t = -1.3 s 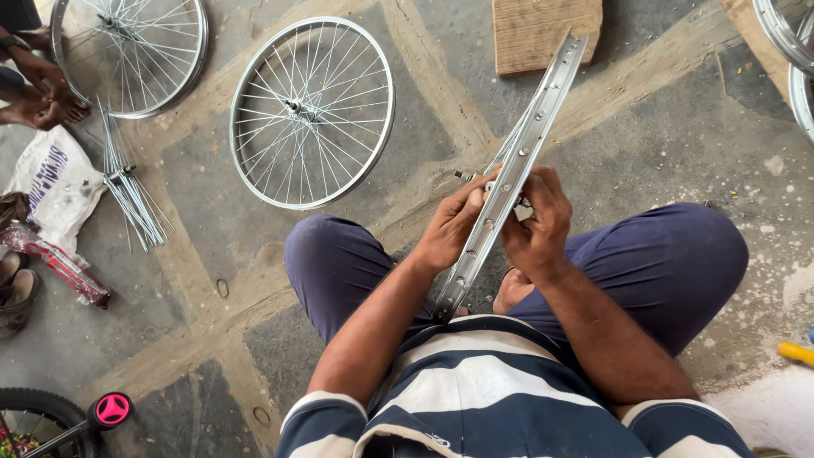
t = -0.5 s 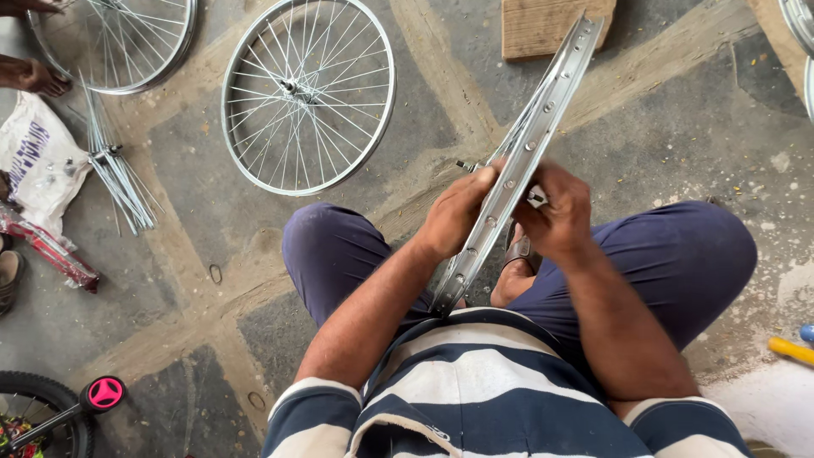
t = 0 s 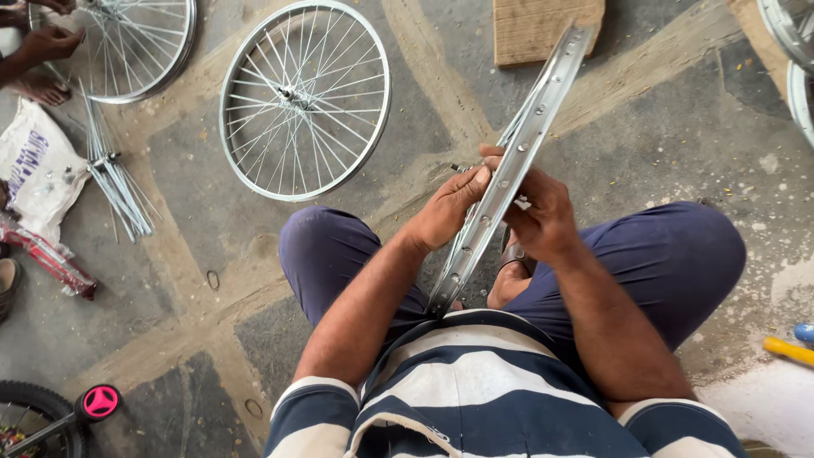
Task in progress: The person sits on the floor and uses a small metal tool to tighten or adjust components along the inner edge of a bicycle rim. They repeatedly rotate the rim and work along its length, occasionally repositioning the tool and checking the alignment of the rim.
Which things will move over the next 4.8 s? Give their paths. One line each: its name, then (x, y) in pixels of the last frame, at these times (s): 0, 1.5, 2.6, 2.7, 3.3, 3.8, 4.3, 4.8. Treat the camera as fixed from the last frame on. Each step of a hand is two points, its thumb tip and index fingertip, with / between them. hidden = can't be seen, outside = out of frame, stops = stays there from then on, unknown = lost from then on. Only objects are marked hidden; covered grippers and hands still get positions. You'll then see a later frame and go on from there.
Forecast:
silver spoked bicycle wheel: (506, 173) (498, 178) (497, 159) (498, 158) (506, 151) (512, 108) (538, 128) (527, 197)
small round metal spoke wrench: (519, 200) (512, 190) (509, 187) (506, 188) (510, 184) (519, 152) (587, 130) (648, 128)
left hand: (483, 174)/(510, 175) (476, 161)/(501, 170) (466, 271)/(460, 200) (465, 272)/(455, 195) (469, 264)/(461, 171) (476, 225)/(471, 134) (546, 247)/(505, 155) (521, 262)/(501, 189)
right hand: (490, 200)/(496, 159) (490, 184)/(491, 149) (493, 206)/(501, 183) (491, 211)/(496, 186) (483, 199)/(483, 168) (514, 159)/(516, 143) (603, 135)/(601, 135) (669, 138)/(661, 135)

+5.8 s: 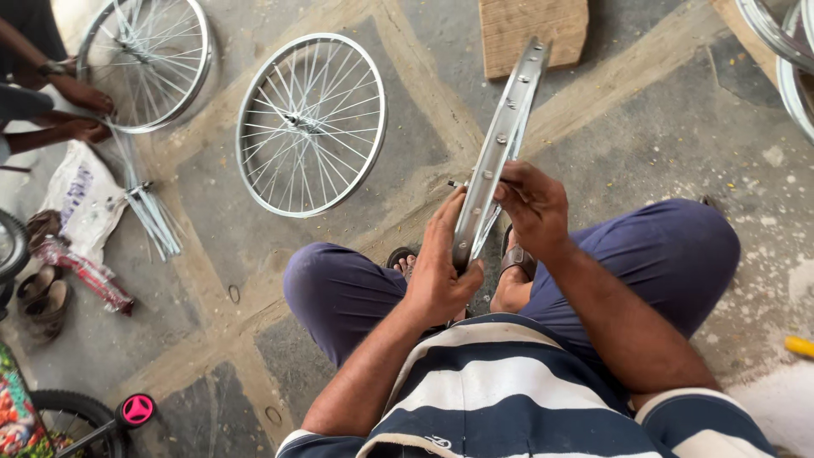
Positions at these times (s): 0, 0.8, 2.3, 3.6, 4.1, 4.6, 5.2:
silver spoked bicycle wheel: (495, 168) (490, 185) (499, 186) (494, 166) (493, 169) (497, 170) (490, 165)
small round metal spoke wrench: (504, 191) (494, 192) (500, 199) (521, 149) (503, 178) (518, 178) (503, 178)
left hand: (474, 265)/(461, 195) (481, 174)/(509, 175) (474, 196)/(496, 183) (476, 260)/(469, 190) (481, 265)/(460, 185) (486, 270)/(463, 194) (478, 258)/(459, 178)
right hand: (494, 188)/(491, 173) (479, 199)/(485, 158) (473, 203)/(496, 169) (521, 167)/(525, 147) (497, 179)/(491, 156) (498, 179)/(506, 174) (500, 192)/(504, 169)

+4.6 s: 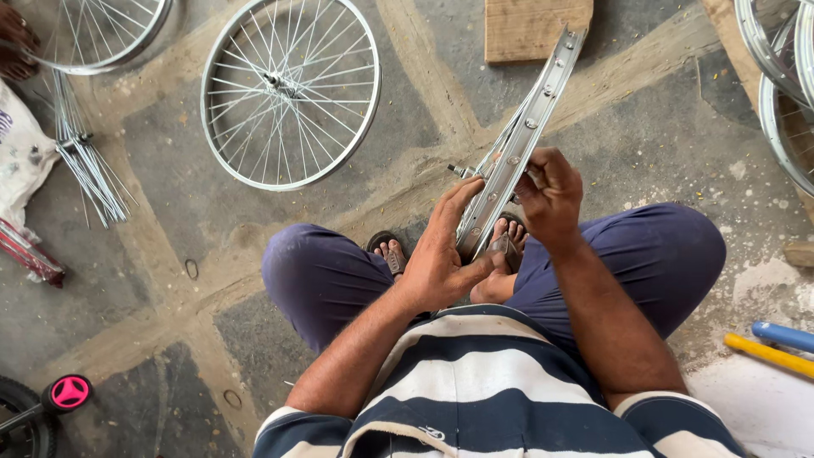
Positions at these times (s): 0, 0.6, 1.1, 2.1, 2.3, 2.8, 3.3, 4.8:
silver spoked bicycle wheel: (511, 160) (505, 154) (506, 149) (492, 175) (478, 179) (485, 172) (487, 179) (504, 176)
small round metal spoke wrench: (529, 170) (514, 169) hidden hidden hidden hidden (513, 170) (520, 180)
left hand: (490, 264)/(476, 183) (483, 251)/(475, 165) (481, 251)/(463, 169) (487, 149)/(505, 142) (479, 151)/(496, 138) (468, 150)/(491, 140) (476, 160)/(492, 157) (465, 159)/(506, 160)
right hand: (508, 169)/(516, 165) (509, 183)/(516, 159) (507, 169)/(501, 135) (490, 150)/(510, 128) (491, 168)/(496, 126) (480, 162)/(501, 118) (479, 159)/(502, 139) (489, 189)/(502, 151)

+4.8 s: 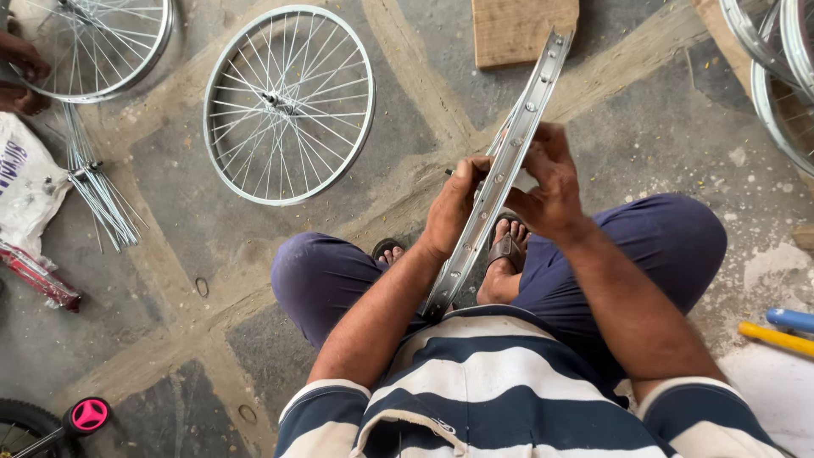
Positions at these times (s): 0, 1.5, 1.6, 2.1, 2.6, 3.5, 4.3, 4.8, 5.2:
silver spoked bicycle wheel: (499, 178) (500, 176) (501, 177) (490, 158) (498, 162) (495, 176) (493, 179) (498, 174) (501, 174)
small round metal spoke wrench: (514, 181) (503, 180) (507, 181) (520, 128) (508, 186) (511, 184) (503, 189) (503, 201) (511, 197)
left hand: (459, 164)/(501, 162) (475, 162)/(496, 158) (466, 168)/(490, 161) (473, 260)/(465, 188) (502, 236)/(466, 157) (477, 168)/(503, 167) (479, 168)/(498, 165) (481, 173)/(507, 181) (473, 190)/(495, 180)
right hand: (485, 191)/(494, 153) (466, 188)/(501, 163) (472, 189)/(507, 160) (529, 134)/(525, 116) (500, 185)/(491, 167) (491, 199)/(478, 167) (465, 192)/(478, 161) (492, 216)/(484, 173) (466, 192)/(489, 167)

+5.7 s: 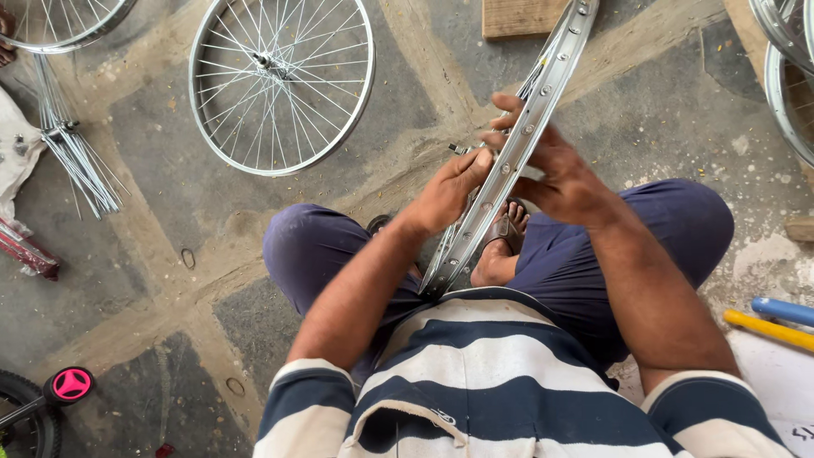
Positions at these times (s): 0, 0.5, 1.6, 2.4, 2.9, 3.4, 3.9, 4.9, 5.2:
silver spoked bicycle wheel: (511, 153) (508, 146) (507, 146) (508, 140) (514, 136) (507, 143) (508, 131) (500, 150) (501, 149)
small round metal spoke wrench: (527, 172) (518, 173) (510, 171) (526, 156) (529, 150) (533, 136) (521, 150) stops
left hand: (486, 156)/(514, 163) (468, 155)/(492, 149) (438, 154)/(499, 161) (503, 248)/(483, 198) (506, 250)/(486, 204) (464, 271)/(462, 212) (482, 231)/(483, 157) (488, 132)/(511, 129) (481, 141)/(507, 134)
right hand: (499, 191)/(488, 142) (467, 169)/(506, 151) (471, 171)/(489, 141) (516, 164)/(515, 146) (501, 166)/(504, 136) (538, 123)/(528, 115) (521, 163)/(527, 148) (496, 163)/(509, 121) (483, 155)/(503, 113)

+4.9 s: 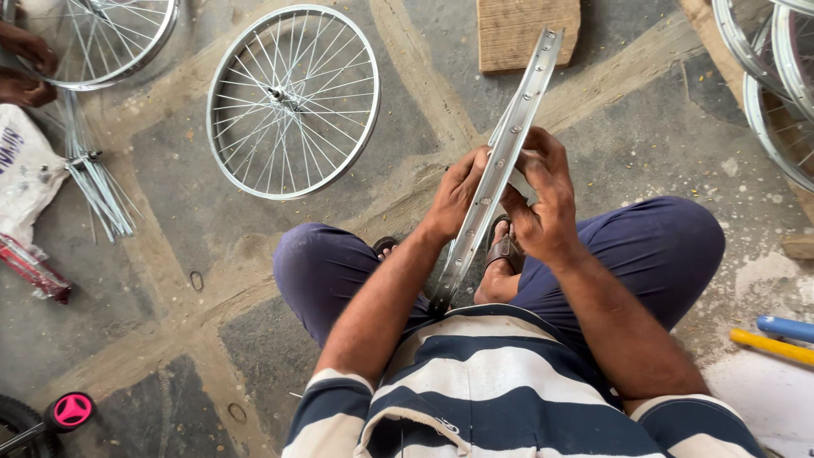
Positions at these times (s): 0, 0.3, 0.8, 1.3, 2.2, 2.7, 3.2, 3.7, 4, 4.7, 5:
silver spoked bicycle wheel: (497, 173) (499, 172) (500, 170) (498, 173) (505, 174) (505, 173) (499, 169) (489, 154) stops
small round metal spoke wrench: (516, 163) (516, 167) (518, 175) (509, 170) (524, 179) (511, 173) (518, 175) (506, 175) (497, 173) (504, 168) (511, 139)
left hand: (486, 157)/(508, 154) (480, 166)/(504, 159) (487, 161)/(508, 157) (484, 162)/(508, 170) (490, 166)/(514, 163) (486, 177)/(509, 165) (473, 164)/(503, 163) (476, 266)/(466, 201) (476, 244)/(464, 170) (488, 255)/(455, 179) (473, 255)/(464, 175)
right hand: (494, 184)/(505, 146) (482, 177)/(499, 139) (488, 185)/(488, 145) (493, 196)/(498, 149) (497, 194)/(491, 154) (490, 185)/(511, 149) (487, 195)/(484, 153) (482, 177)/(493, 142) (492, 190)/(499, 162) (490, 179)/(488, 158) (523, 142)/(518, 133)

